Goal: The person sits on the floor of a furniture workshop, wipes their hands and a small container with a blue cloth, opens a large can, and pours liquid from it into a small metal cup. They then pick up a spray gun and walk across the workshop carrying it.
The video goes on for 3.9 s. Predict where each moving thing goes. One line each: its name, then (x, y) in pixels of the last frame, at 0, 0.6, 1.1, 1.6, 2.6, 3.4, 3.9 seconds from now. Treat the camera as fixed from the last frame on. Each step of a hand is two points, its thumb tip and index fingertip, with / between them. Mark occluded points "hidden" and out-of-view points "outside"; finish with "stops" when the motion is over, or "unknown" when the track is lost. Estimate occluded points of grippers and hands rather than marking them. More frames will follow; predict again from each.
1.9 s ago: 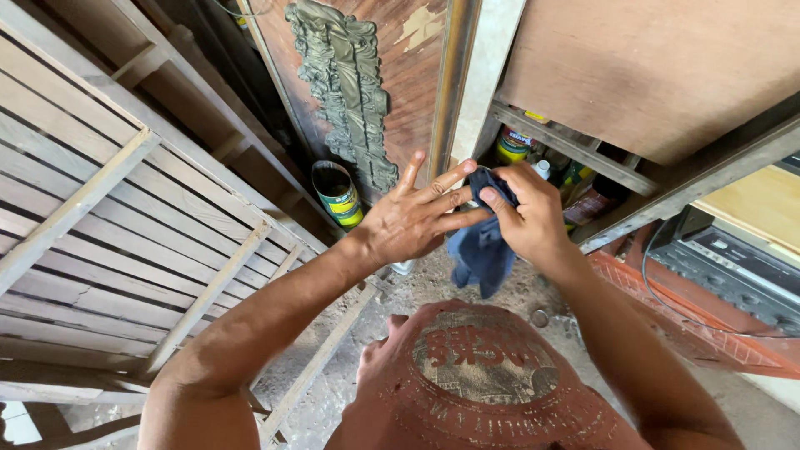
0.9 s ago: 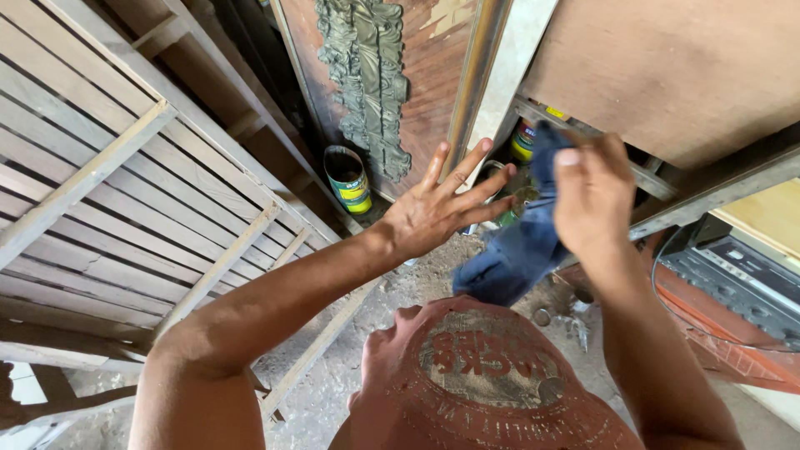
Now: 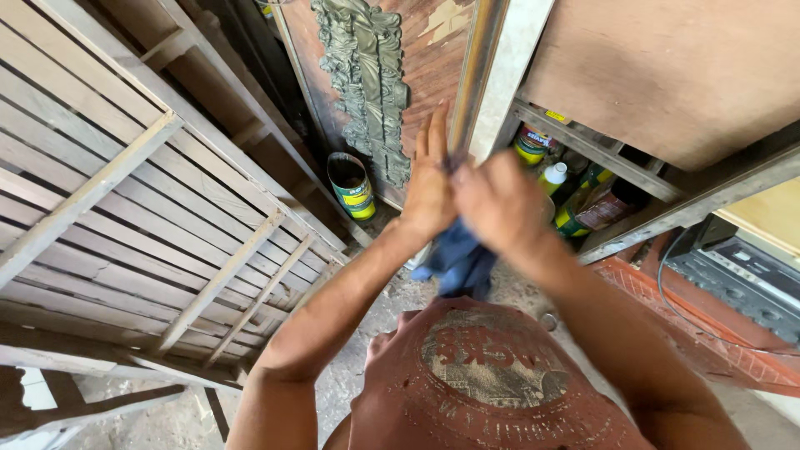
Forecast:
blue cloth: (460, 256) (508, 245) (488, 254) (462, 264) (484, 267) (499, 235) (485, 249)
left hand: (495, 173)/(450, 94) (495, 220)/(427, 115) (486, 203)/(509, 195) (488, 214)/(487, 190) (494, 200)/(480, 175) (487, 165)/(372, 45) (485, 207)/(445, 105)
right hand: (469, 171)/(469, 155) (543, 150)/(537, 165) (484, 182)/(485, 198) (488, 191)/(471, 203) (494, 203)/(500, 212) (536, 161)/(528, 162) (505, 172)/(489, 180)

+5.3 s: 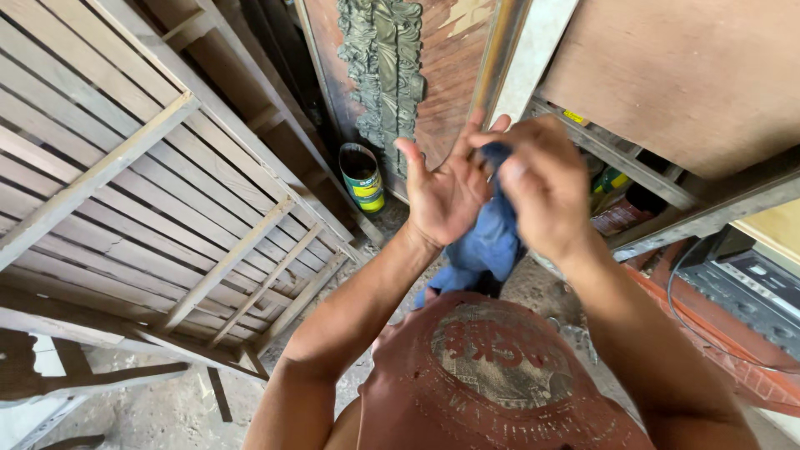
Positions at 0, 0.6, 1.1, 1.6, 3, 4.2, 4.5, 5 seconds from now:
blue cloth: (485, 238) (495, 227) (540, 222) (468, 281) hidden hidden hidden hidden
large green and yellow can with gold top: (542, 217) (542, 217) (542, 217) (542, 217) (542, 217) (542, 217) (542, 217) (533, 242)
left hand: (397, 140)/(486, 112) (388, 148)/(479, 119) (513, 268)/(510, 226) (453, 325)/(458, 290) (462, 92)/(456, 60) (449, 406)/(452, 394) (512, 297)/(518, 280) unknown
right hand: (493, 166)/(475, 146) (549, 73)/(558, 94) (561, 158)/(560, 172) (503, 206)/(508, 223) (579, 361)/(590, 358) (495, 350)/(498, 349) (641, 298)/(644, 294) unknown

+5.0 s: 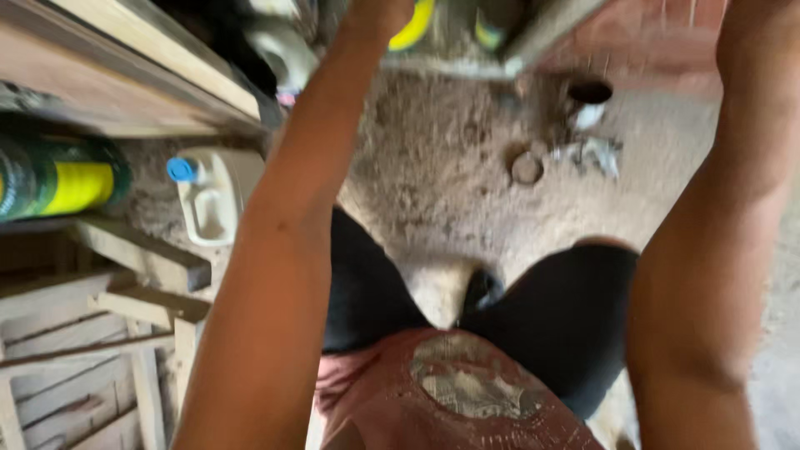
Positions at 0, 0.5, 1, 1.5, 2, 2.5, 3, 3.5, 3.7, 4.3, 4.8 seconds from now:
large green and yellow can with gold top: (393, 33) (411, 92) (424, 137) (426, 140) stops
metal scraper blade tool: hidden (629, 72) (486, 88) (479, 116) (469, 116) (464, 111) (470, 116) (488, 109) (483, 109) (470, 116) (470, 114)

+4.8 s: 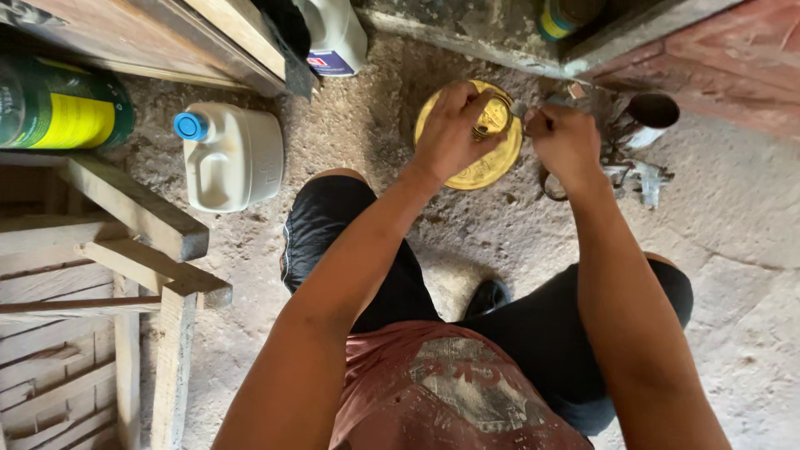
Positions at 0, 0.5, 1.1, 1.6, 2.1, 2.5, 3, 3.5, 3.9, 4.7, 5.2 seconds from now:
small round metal can cap: (492, 115) (492, 115) (496, 114) (491, 112) (492, 118) (503, 166) (501, 215) stops
metal scraper blade tool: (522, 111) (522, 123) (519, 126) (514, 126) (569, 110) (780, 138) (610, 258) stops
spray gun with metal cup: (642, 148) (642, 148) (642, 148) (642, 148) (642, 148) (642, 148) (642, 148) (637, 149) (616, 98) (428, 44) (401, 33)
left hand: (503, 135)/(493, 89) (507, 134)/(498, 84) (489, 140)/(493, 96) (498, 133)/(507, 84) (498, 141)/(501, 89) (523, 183)/(526, 145) (494, 215)/(494, 189) (546, 223)/(540, 209) (567, 171)/(554, 143) (416, 80)/(405, 37) (397, 76)/(385, 38)
right hand: (536, 113)/(537, 121) (533, 121)/(533, 128) (525, 126)/(528, 131) (515, 122)/(520, 135) (567, 109)/(567, 111) (766, 165)/(750, 167) (628, 220)/(642, 218) (635, 178)/(646, 177) (591, 170)/(603, 172) (449, 140)/(463, 136) (429, 134)/(447, 114)

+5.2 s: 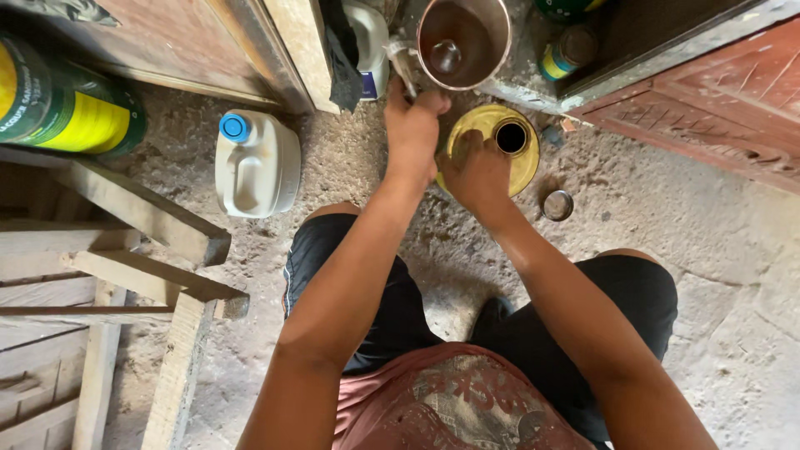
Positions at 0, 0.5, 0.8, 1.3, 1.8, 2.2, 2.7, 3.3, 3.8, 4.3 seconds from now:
large green and yellow can with gold top: (491, 150) (494, 168) (501, 185) (503, 171) (502, 163) (579, 168) (690, 188) (734, 188) stops
spray gun with metal cup: (444, 60) (438, 51) (448, 55) (447, 57) (462, 49) (489, 64) (547, 114) (570, 139) (563, 141) (565, 143)
left hand: (438, 96)/(425, 65) (434, 93)/(427, 77) (444, 95)/(438, 83) (448, 93)/(444, 87) (455, 87)/(451, 78) (470, 101)/(462, 95) (519, 141)/(509, 134) (543, 163)/(527, 153) (538, 166)/(523, 157) (537, 169)/(525, 161)
right hand: (448, 155)/(465, 138) (475, 221)/(486, 171) (476, 235)/(484, 194) (469, 214)/(484, 177) (474, 192)/(492, 155) (566, 225)/(573, 172) (669, 252)/(659, 187) (698, 249)/(680, 183) (698, 252)/(681, 186) (692, 255)/(677, 186)

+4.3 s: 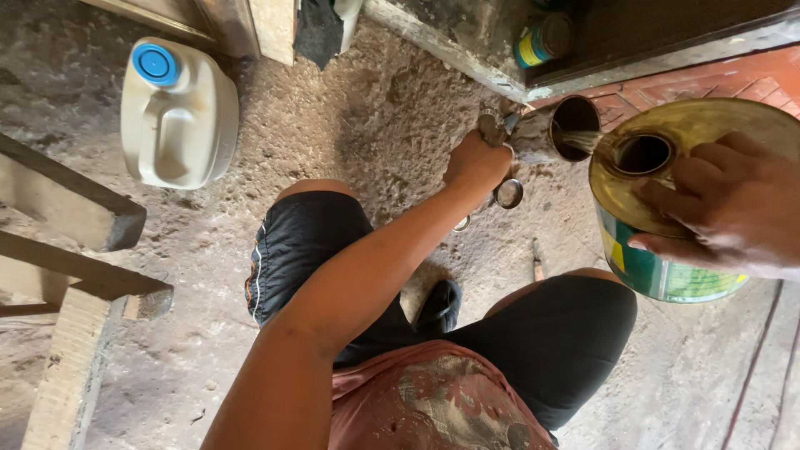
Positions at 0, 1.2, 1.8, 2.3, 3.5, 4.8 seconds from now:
large green and yellow can with gold top: (688, 198) (643, 162) (486, 89) (476, 106) stops
spray gun with metal cup: (540, 131) (521, 107) (436, 34) (392, 58) (473, 55) (468, 91)
round spray gun cup lid: (509, 193) (509, 193) (509, 193) hidden (609, 52) hidden
left hand: (504, 154)/(489, 144) (491, 129)/(475, 129) (416, 62)/(401, 56) (414, 74)/(399, 59) (448, 100)/(435, 81) (469, 122)/(469, 108)
right hand: (647, 251)/(641, 186) (609, 232)/(628, 175) (442, 129)/(468, 94) (457, 139)/(483, 108) (563, 86)/(620, 74) (588, 136)/(606, 121)

